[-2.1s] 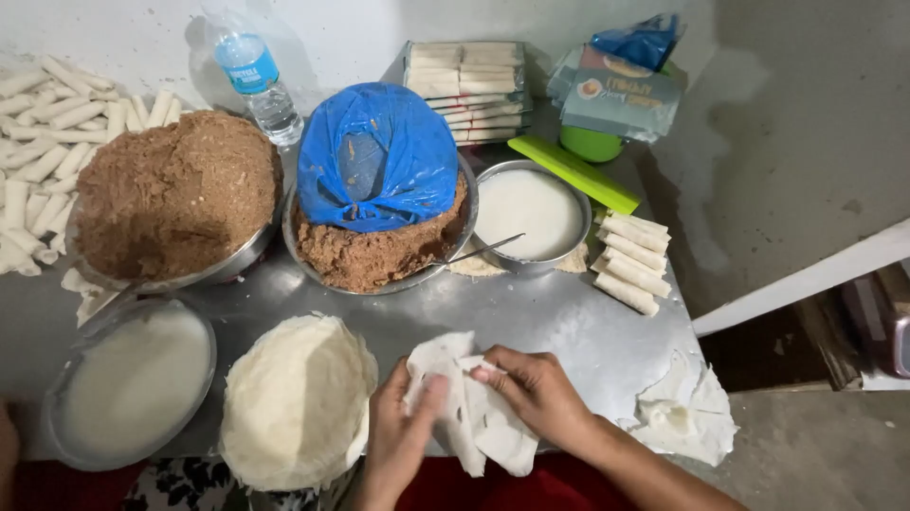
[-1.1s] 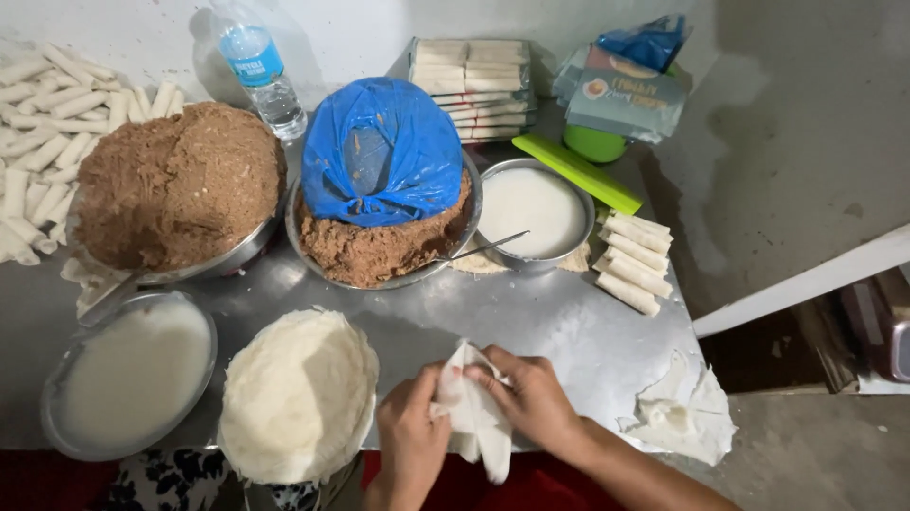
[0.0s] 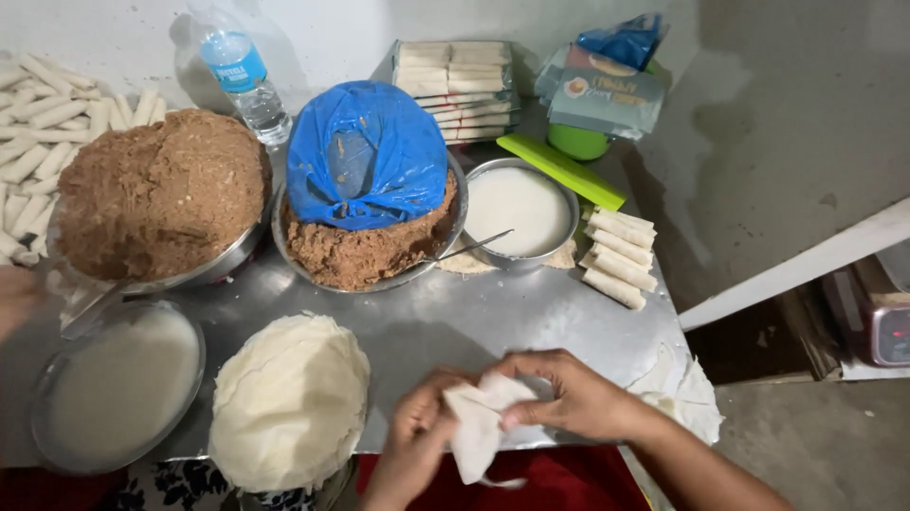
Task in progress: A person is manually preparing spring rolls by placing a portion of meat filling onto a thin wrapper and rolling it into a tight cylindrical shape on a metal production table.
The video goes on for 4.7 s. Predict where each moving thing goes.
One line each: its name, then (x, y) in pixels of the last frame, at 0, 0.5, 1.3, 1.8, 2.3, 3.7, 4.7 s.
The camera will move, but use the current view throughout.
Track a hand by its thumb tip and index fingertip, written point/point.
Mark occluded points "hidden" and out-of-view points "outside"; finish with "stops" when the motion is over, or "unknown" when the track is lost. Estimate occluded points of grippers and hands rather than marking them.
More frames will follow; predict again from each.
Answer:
thin white spring roll wrapper: (483, 419) (495, 394) (464, 372) (459, 387) (466, 372) (466, 372) (465, 336)
metal spoon: (469, 247) (469, 247) (469, 247) (469, 247) (438, 265) (498, 364) (473, 250)
left hand: (464, 410)/(473, 397) (443, 400)/(438, 391) (479, 460)/(463, 427) (469, 460)/(462, 432) (403, 400)/(392, 378) (489, 428)/(448, 367) (453, 372)/(449, 354)
right hand: (500, 427)/(484, 395) (550, 363)/(554, 381) (515, 267)/(517, 241) (437, 385)/(413, 325) (460, 261)/(460, 265) (511, 360)/(519, 344) (455, 374)/(460, 359)

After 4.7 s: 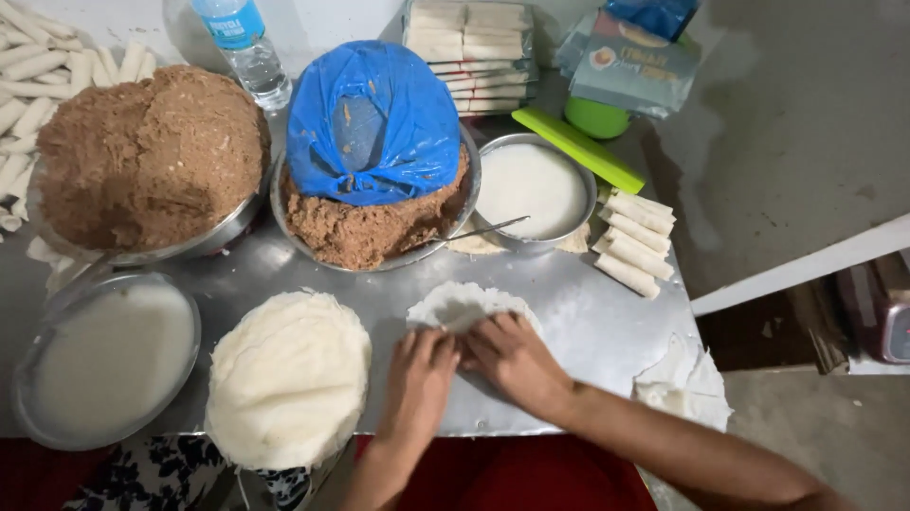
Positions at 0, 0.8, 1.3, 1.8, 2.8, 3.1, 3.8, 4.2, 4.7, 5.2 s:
thin white spring roll wrapper: (469, 319) (465, 336) (476, 359) (479, 352) (470, 359) (469, 359) (464, 347) (464, 345) (464, 337) (460, 333)
left hand: (455, 356)/(452, 337) (434, 397)/(434, 360) (442, 413)/(449, 391) (454, 406)/(467, 378) (454, 405)/(471, 386) (466, 411)/(465, 390) (461, 386)/(457, 370) (449, 361)/(452, 358) (456, 365)/(455, 349) (443, 350)/(450, 325)
right hand: (459, 359)/(464, 344) (496, 364)/(490, 353) (520, 381)/(503, 369) (496, 413)/(487, 392) (500, 409)/(500, 376) (499, 395)/(495, 376) (488, 376)/(485, 363) (489, 369)/(475, 352) (479, 357)/(476, 348) (461, 335)/(458, 324)

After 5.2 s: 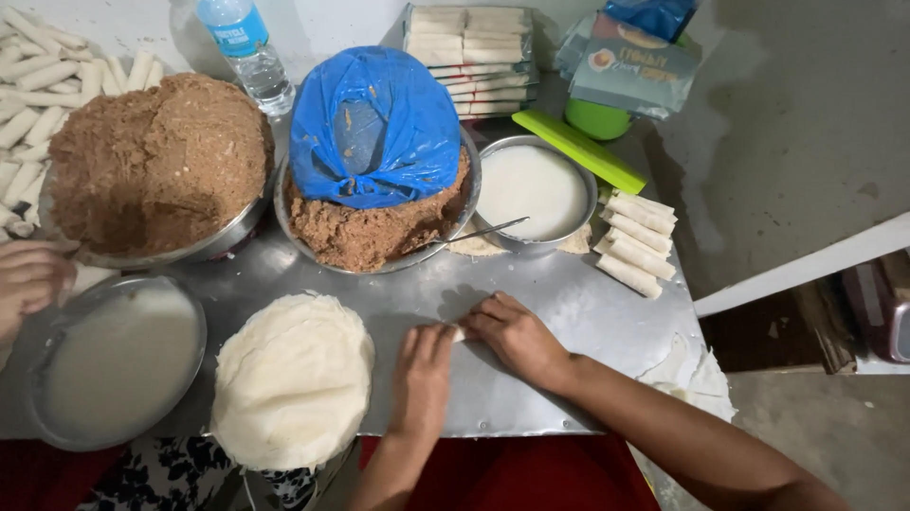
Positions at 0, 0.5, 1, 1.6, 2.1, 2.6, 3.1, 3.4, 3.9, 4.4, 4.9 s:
thin white spring roll wrapper: (461, 334) (448, 312) (491, 356) (659, 222) (638, 216) stops
thin white spring roll wrapper: (293, 382) (293, 382) (293, 382) (293, 382) (349, 388) (536, 414) (469, 351) stops
metal spoon: (482, 231) (482, 231) (482, 231) (482, 231) (482, 231) (482, 231) (482, 231) (482, 231) (439, 244) (416, 242) (471, 287)
portion of brown meat filling: hidden hidden hidden hidden hidden hidden hidden hidden hidden (396, 248) (444, 301)
left hand: (444, 351)/(451, 326) (441, 327)/(438, 295) (485, 367)/(483, 350) (280, 391)/(257, 382) (344, 384)/(341, 374) (485, 404)/(485, 393) (465, 428)/(450, 404) (461, 436)/(453, 414) (456, 420)/(439, 394) (436, 398)/(431, 382) (417, 386)/(405, 354)
right hand: (461, 336)/(458, 325) (453, 326)/(446, 286) (497, 364)/(490, 339) (629, 247)/(644, 217) (438, 387)/(430, 329) (517, 361)/(507, 357) (528, 243)/(525, 243) (445, 410)/(409, 351) (468, 245)/(447, 225) (451, 237)/(423, 231) (482, 280)/(482, 273)

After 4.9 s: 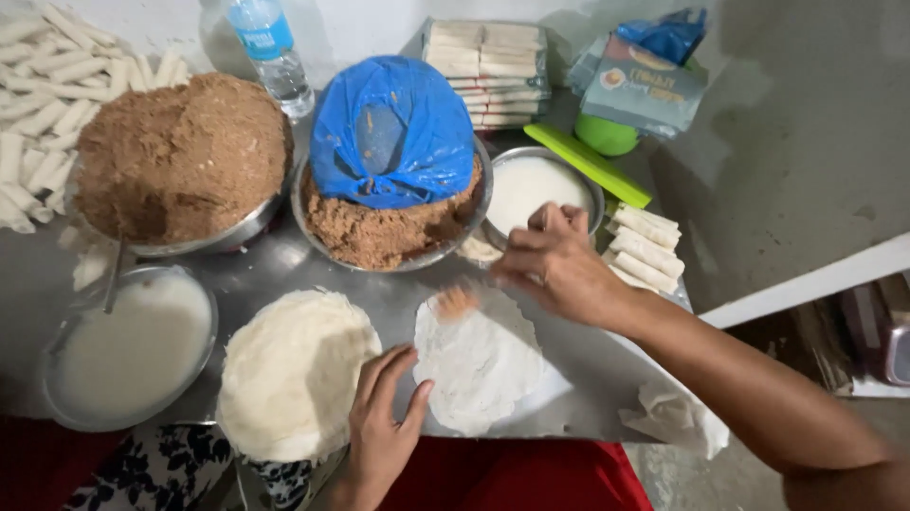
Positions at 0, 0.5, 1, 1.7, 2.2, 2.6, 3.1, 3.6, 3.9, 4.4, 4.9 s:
thin white spring roll wrapper: (478, 359) (478, 359) (478, 359) (469, 315) (471, 330) (481, 349) (486, 360) (479, 354) (480, 351) (474, 342) (472, 343)
metal spoon: (483, 288) (527, 332) (493, 237) (480, 232) stops
portion of brown meat filling: (455, 302) (465, 340) (475, 376) hidden hidden hidden hidden hidden hidden hidden hidden
left hand: (427, 383)/(416, 352) (493, 394)/(486, 348) (446, 428)/(465, 404) (464, 359)/(460, 336) (440, 381)/(445, 356) (450, 400)/(456, 379) (460, 411)/(476, 388) (469, 385)/(469, 368) (474, 394)/(476, 372) (464, 375)/(469, 354) (459, 346)/(459, 338)
right hand: (495, 281)/(495, 275) (538, 317)/(556, 316) (555, 243)/(532, 233) (463, 359)/(470, 347) (497, 361)/(496, 355) (522, 364)/(512, 352) (547, 408)/(525, 379) (501, 370)/(499, 360) (506, 385)/(490, 369) (490, 366)/(483, 352) (479, 339)/(472, 331)

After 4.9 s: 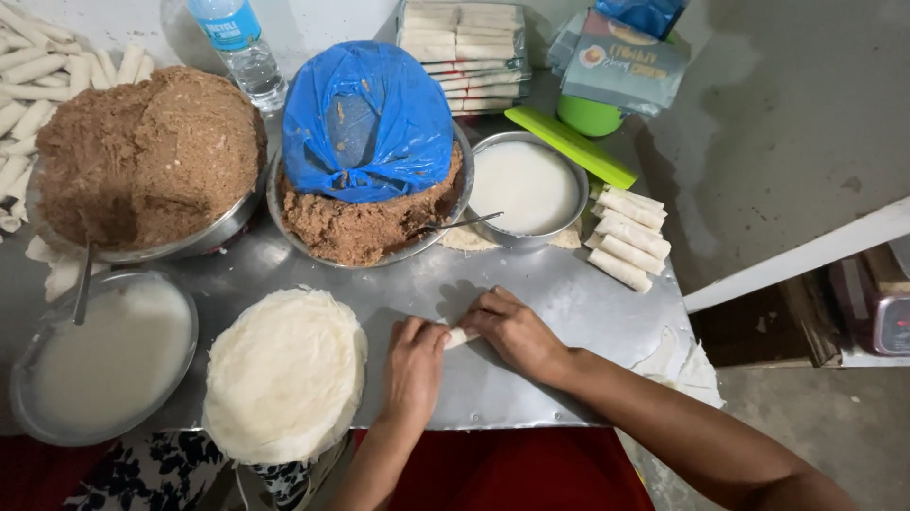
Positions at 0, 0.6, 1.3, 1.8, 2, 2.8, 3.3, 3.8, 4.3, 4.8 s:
thin white spring roll wrapper: (458, 336) (451, 319) (573, 274) (618, 289) stops
thin white spring roll wrapper: hidden hidden (284, 376) (287, 367) (400, 395) (501, 342) (495, 345) (490, 329) (470, 333) (492, 336)
left hand: (446, 339)/(446, 331) (428, 345)/(438, 303) (385, 370)/(351, 339) (326, 370)/(329, 366) (368, 420)/(377, 431) (440, 371)/(433, 351) (433, 366)/(432, 354) (446, 367)/(447, 360) (415, 362)/(414, 349) (466, 380)/(465, 368)
right hand: (465, 332)/(457, 324) (453, 345)/(444, 288) (588, 285)/(588, 266) (505, 344)/(501, 331) (446, 397)/(440, 306) (460, 399)/(463, 363) (446, 410)/(450, 361) (460, 385)/(464, 354) (490, 406)/(491, 387) (469, 359)/(462, 362)

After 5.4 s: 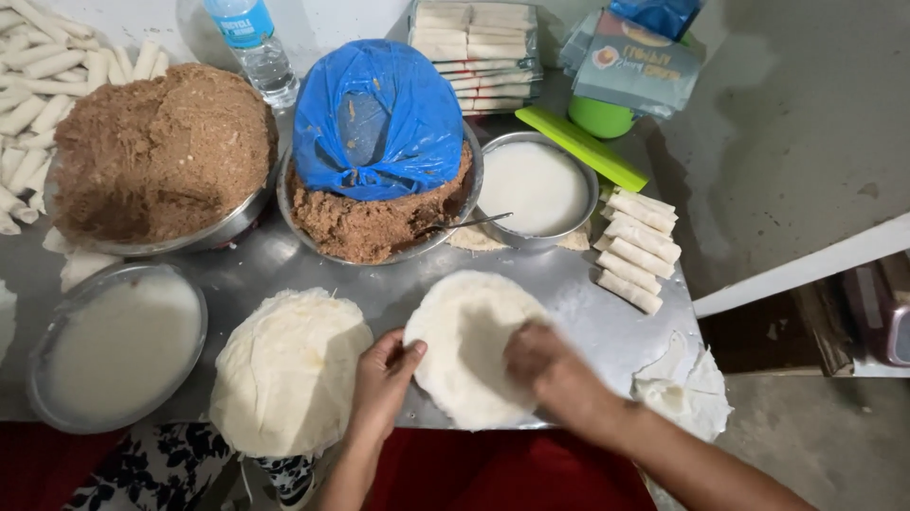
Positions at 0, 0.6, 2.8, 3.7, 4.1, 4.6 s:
thin white spring roll wrapper: (478, 348) (510, 349) (465, 356) (461, 355) (470, 371) (482, 397)
left hand: (421, 345)/(422, 335) (458, 363)/(453, 369) unknown
right hand: (500, 387)/(501, 375) (457, 396)/(464, 370) (487, 351)/(483, 345) (480, 357)/(475, 354) (504, 336)/(498, 331) (481, 360)/(476, 364)

